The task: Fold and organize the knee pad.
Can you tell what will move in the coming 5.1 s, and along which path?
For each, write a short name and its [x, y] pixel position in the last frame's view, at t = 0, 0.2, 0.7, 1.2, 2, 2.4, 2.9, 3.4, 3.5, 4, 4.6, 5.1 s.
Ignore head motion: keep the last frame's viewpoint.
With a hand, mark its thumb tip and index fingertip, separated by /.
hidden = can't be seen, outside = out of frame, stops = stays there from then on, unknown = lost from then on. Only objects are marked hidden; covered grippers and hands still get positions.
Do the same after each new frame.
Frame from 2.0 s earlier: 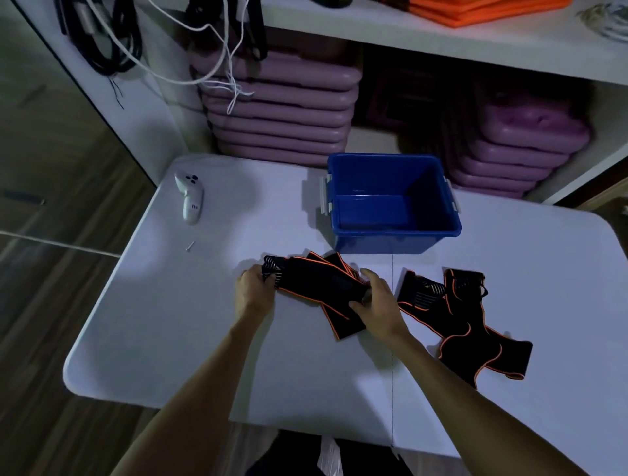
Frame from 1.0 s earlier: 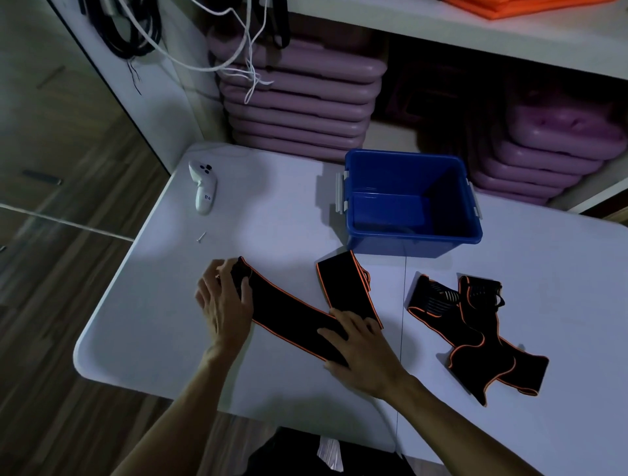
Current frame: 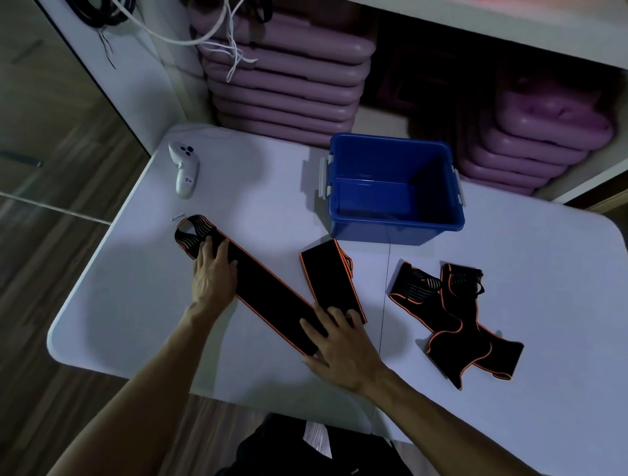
black knee wrap with orange trim: [257, 288] [271, 294] [282, 301] [282, 301] [282, 301] [249, 287] [255, 280] [258, 284] [258, 287] [254, 295] [245, 305] [264, 331]
black knee wrap with orange trim: [333, 282] [335, 284] [380, 316] [338, 290] [278, 283] [254, 282] [259, 278] [260, 282] [261, 284] [258, 292] [245, 305] [264, 331]
left hand: [234, 261]/[226, 242] [271, 249]/[271, 235] [335, 284]/[338, 270] [249, 232]/[244, 218] [188, 224]/[171, 216] [192, 215]/[183, 211] [175, 225]/[179, 216] [218, 252]/[202, 232] [236, 268]/[218, 246] [233, 269]/[211, 249] [298, 358]/[287, 337] [301, 379]/[293, 364]
right hand: [308, 352]/[310, 316] [338, 322]/[352, 288] [389, 345]/[388, 305] [386, 335]/[382, 307] [318, 333]/[325, 301] [292, 346]/[304, 313] [300, 360]/[307, 317] [301, 354]/[306, 311] [302, 354]/[305, 311] [303, 357]/[307, 314] [322, 357]/[307, 332] [315, 361]/[306, 343]

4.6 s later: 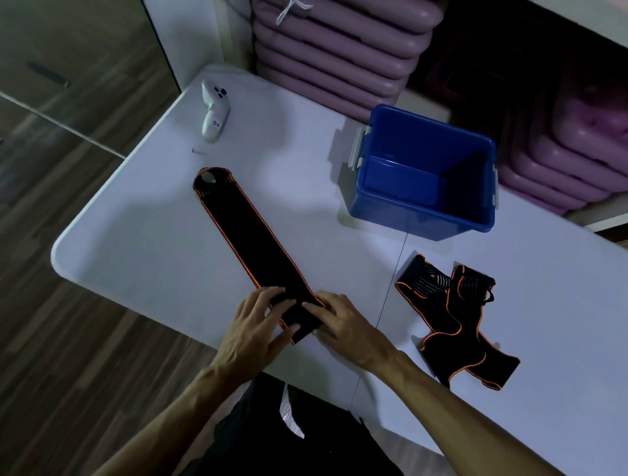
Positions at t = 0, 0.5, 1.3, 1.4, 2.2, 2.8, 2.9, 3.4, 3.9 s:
black knee wrap with orange trim: [257, 254] [273, 282] [274, 279] [274, 282] [269, 278] [269, 281] [270, 281] [269, 285] [264, 279]
left hand: [294, 323]/[287, 300] [294, 343]/[287, 327] [298, 344]/[290, 314] [298, 343]/[290, 318] [275, 299]/[277, 299] [288, 321]/[269, 293] [289, 322]/[271, 295] [276, 304]/[273, 302] [274, 300]/[269, 305]
right hand: [316, 328]/[307, 300] [310, 330]/[304, 311] [313, 336]/[297, 315] [311, 332]/[296, 312] [291, 291]/[286, 289] [304, 310]/[295, 305] [305, 310]/[296, 305] [291, 294]/[282, 292] [286, 292]/[285, 290]

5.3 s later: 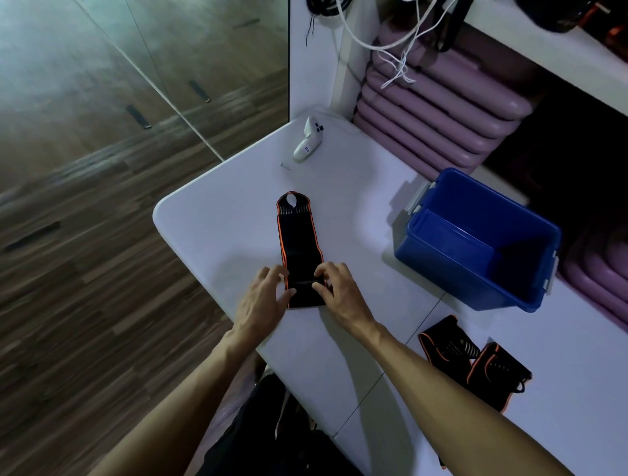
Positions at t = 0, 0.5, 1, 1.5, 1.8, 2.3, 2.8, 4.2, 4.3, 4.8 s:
black knee wrap with orange trim: [300, 253] [300, 252] [296, 259] [298, 261] [294, 255] [292, 252] [294, 253] [282, 261] stops
black knee wrap with orange trim: [300, 253] [300, 252] [296, 259] [298, 261] [294, 255] [292, 252] [294, 253] [282, 259] stops
left hand: [294, 289]/[289, 277] [294, 307]/[289, 287] [291, 270]/[287, 274] [284, 273]/[291, 249] [298, 297]/[297, 282] [287, 271]/[287, 264] [289, 278]/[288, 274] [282, 284]/[278, 280] [279, 277]/[273, 287] [279, 268]/[273, 260]
right hand: [314, 283]/[315, 277] [325, 304]/[317, 275] [325, 302]/[317, 284] [325, 305]/[315, 287] [317, 289]/[309, 277] [309, 265]/[309, 261] [316, 295]/[311, 264] [303, 267]/[299, 264] [299, 261]/[297, 258] [299, 271]/[298, 252]

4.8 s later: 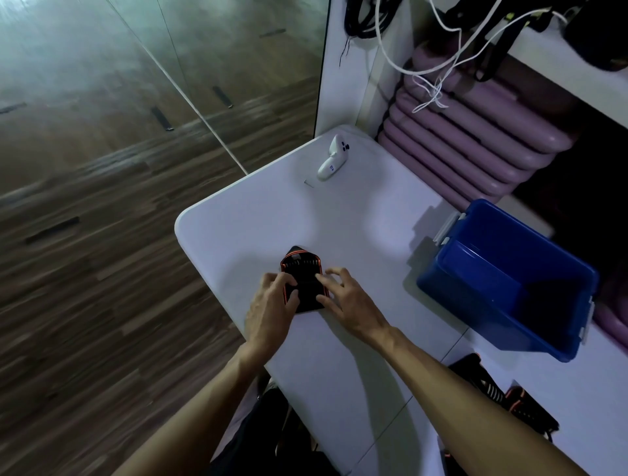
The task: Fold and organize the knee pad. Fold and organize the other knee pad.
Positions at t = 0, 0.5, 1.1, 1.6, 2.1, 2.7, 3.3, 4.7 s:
black knee wrap with orange trim: [304, 283] [303, 283] [306, 286] [382, 291] [424, 305] [423, 295] stops
black knee wrap with orange trim: [304, 281] [303, 281] [306, 285] [382, 290] [425, 304] [424, 294] stops
black knee wrap with orange trim: [512, 402] [512, 402] [512, 402] [512, 402] [512, 402] [512, 402] [566, 475] outside
left hand: [299, 292]/[294, 283] [292, 310]/[292, 279] [295, 291]/[295, 281] [359, 295]/[373, 278] [427, 301]/[418, 292] [399, 302]/[415, 280] [422, 373]/[440, 360] [493, 447]/[504, 425]
right hand: [319, 296]/[318, 275] [321, 307]/[318, 277] [315, 289]/[316, 274] [384, 308]/[394, 289] [430, 323]/[437, 308] [427, 311]/[428, 309] [465, 406]/[484, 401] outside

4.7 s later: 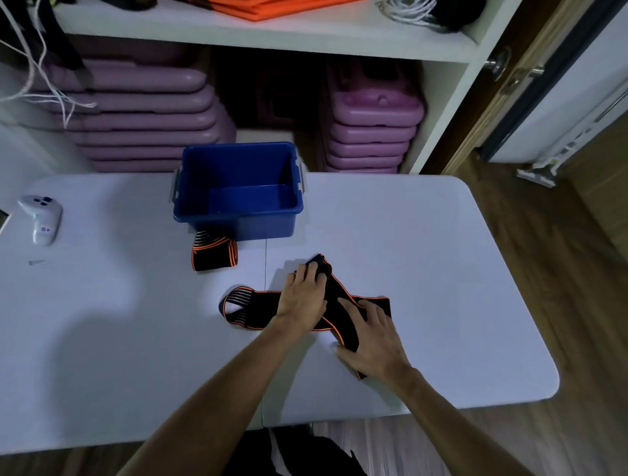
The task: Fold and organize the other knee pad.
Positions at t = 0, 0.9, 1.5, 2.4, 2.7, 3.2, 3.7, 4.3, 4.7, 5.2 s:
black knee wrap with orange trim: [332, 310] [287, 311] [234, 323] [103, 313] [120, 323] [128, 325] [132, 326] [128, 325] [126, 326] [131, 330]
left hand: [322, 297]/[319, 278] [221, 314]/[208, 306] [149, 313]/[152, 312] [116, 307]/[93, 293] [126, 310]/[98, 297] [146, 309]/[118, 297] [156, 309]/[124, 299] [168, 310]/[127, 304] [167, 311]/[127, 304] [154, 311]/[116, 303]
right hand: [334, 346]/[344, 300] [328, 328]/[319, 294] [313, 330]/[297, 302] [183, 352]/[203, 301] [206, 370]/[204, 319] [205, 370]/[199, 325] [205, 370]/[203, 324] [203, 364]/[211, 330] [204, 360]/[204, 336] [211, 372]/[210, 341]

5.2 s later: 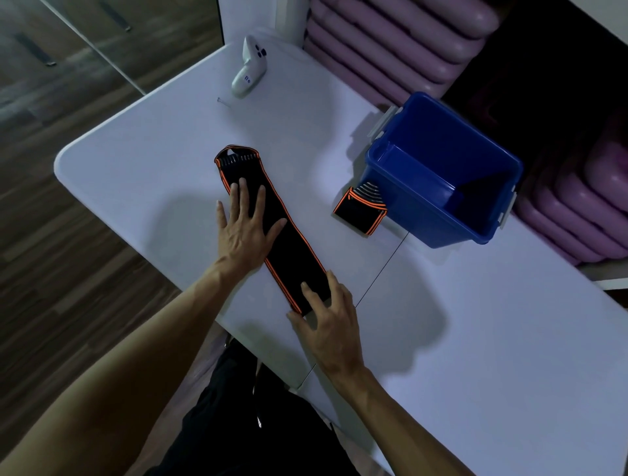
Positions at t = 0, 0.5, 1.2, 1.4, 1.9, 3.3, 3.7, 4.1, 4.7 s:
black knee wrap with orange trim: [279, 236] [277, 234] [274, 233] [273, 237] [274, 238] [267, 236] [268, 245] stops
left hand: [281, 219]/[258, 187] [274, 197]/[251, 170] [292, 304]/[292, 282] [296, 326]/[286, 295] [289, 321]/[289, 300] [279, 288]/[272, 290] [283, 300]/[268, 296] [277, 294]/[261, 284] [270, 274]/[263, 268]
right hand: [292, 311]/[306, 283] [295, 314]/[305, 285] [309, 318]/[302, 286] [311, 314]/[303, 285] [310, 314]/[300, 298] [296, 281]/[291, 277] [294, 288]/[288, 282] [293, 282]/[286, 276] [292, 286]/[283, 281]

